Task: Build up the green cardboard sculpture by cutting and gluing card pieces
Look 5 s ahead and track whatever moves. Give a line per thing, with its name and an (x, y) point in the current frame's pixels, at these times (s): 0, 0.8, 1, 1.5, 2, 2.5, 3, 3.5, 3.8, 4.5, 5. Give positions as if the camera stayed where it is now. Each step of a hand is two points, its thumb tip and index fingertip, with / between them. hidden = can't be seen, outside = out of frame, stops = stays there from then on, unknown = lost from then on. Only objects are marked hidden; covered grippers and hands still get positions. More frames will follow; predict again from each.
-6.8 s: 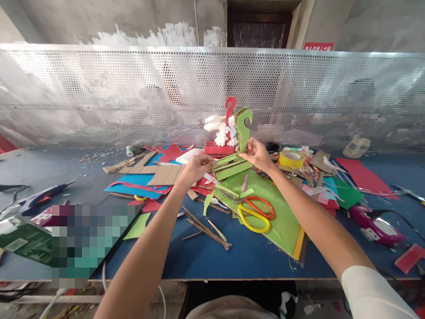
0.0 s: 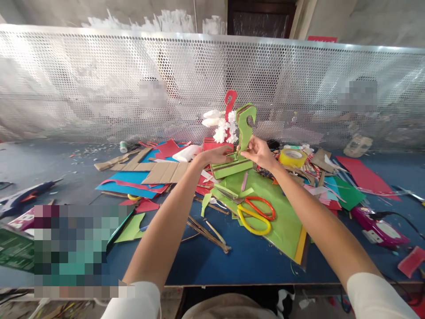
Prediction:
green cardboard sculpture: (239, 151) (240, 151) (240, 152) (239, 150) (237, 149) (238, 148) (223, 145) (223, 146) stops
right hand: (240, 154)/(251, 148) (240, 155)/(251, 148) (239, 155)/(251, 148) (240, 155)/(252, 149) (241, 152)/(251, 148) (240, 148)/(251, 146) (238, 164)/(236, 149) (237, 164)/(232, 151) (237, 164)/(231, 152) (229, 190)/(231, 191) (243, 163)/(242, 163)

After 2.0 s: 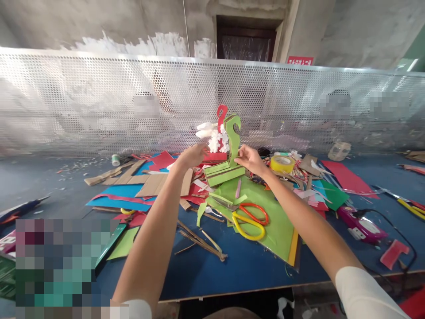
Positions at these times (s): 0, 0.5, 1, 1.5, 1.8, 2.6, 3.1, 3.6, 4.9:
green cardboard sculpture: (230, 159) (230, 157) (216, 155) (217, 156) (216, 157) (216, 156) (216, 158) (215, 159) (216, 153)
left hand: (204, 157)/(211, 152) (233, 161)/(232, 155) (217, 157)/(218, 155) (213, 158)/(215, 152) (214, 157)/(215, 153) (214, 157)/(214, 152) (219, 163)/(221, 156) (218, 166)/(221, 161) (181, 198)/(189, 193)
right hand: (233, 161)/(243, 156) (232, 158)/(242, 155) (231, 173)/(229, 158) (230, 172)/(226, 160) (230, 173)/(224, 161) (224, 198)/(225, 199) (236, 171)/(235, 171) (236, 168)/(233, 169) (224, 175)/(222, 162)

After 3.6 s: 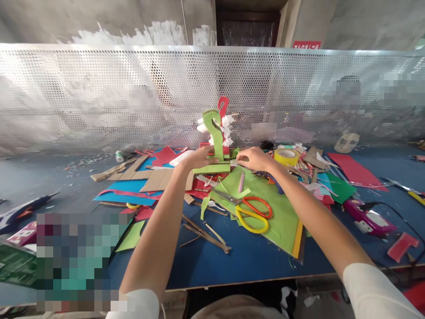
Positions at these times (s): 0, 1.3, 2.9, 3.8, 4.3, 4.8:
green cardboard sculpture: (217, 153) (218, 147) (216, 149) (210, 170) stops
left hand: (220, 160)/(223, 155) (184, 192)/(192, 188) (224, 154)/(221, 149) (220, 176)/(221, 171) (220, 179)/(222, 175) (220, 177)/(225, 174)
right hand: (238, 162)/(236, 163) (227, 169)/(224, 156) (245, 172)/(247, 171) (237, 174)/(239, 176) (235, 177)/(236, 176) (232, 176)/(234, 174)

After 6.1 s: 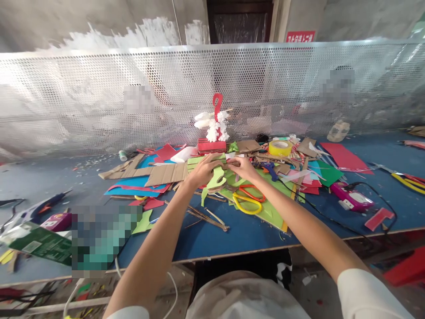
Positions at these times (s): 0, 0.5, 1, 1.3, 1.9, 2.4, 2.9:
green cardboard sculpture: (212, 169) (210, 154) (208, 155) (208, 156) stops
pink pen-shaped craft tool: (237, 177) (237, 177) (237, 177) (237, 177) (240, 162) (234, 160) (235, 163)
right hand: (226, 167)/(227, 164) (222, 161)/(225, 159) (222, 161)/(224, 160) (238, 158)/(236, 158) (237, 164)/(235, 163) (229, 160)/(231, 161) (229, 162)/(230, 162)

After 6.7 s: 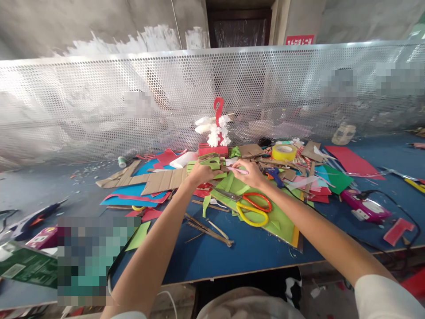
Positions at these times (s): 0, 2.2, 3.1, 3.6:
green cardboard sculpture: (211, 165) (211, 159) (215, 145) (214, 148)
pink pen-shaped craft tool: (238, 171) (238, 165) (253, 169) (256, 168)
left hand: (221, 171)/(220, 167) (219, 167)/(219, 162) (219, 156)/(221, 156) (239, 181)/(236, 186)
right hand: (234, 171)/(232, 170) (236, 167)/(236, 164) (244, 174)/(245, 169) (245, 173)/(246, 167)

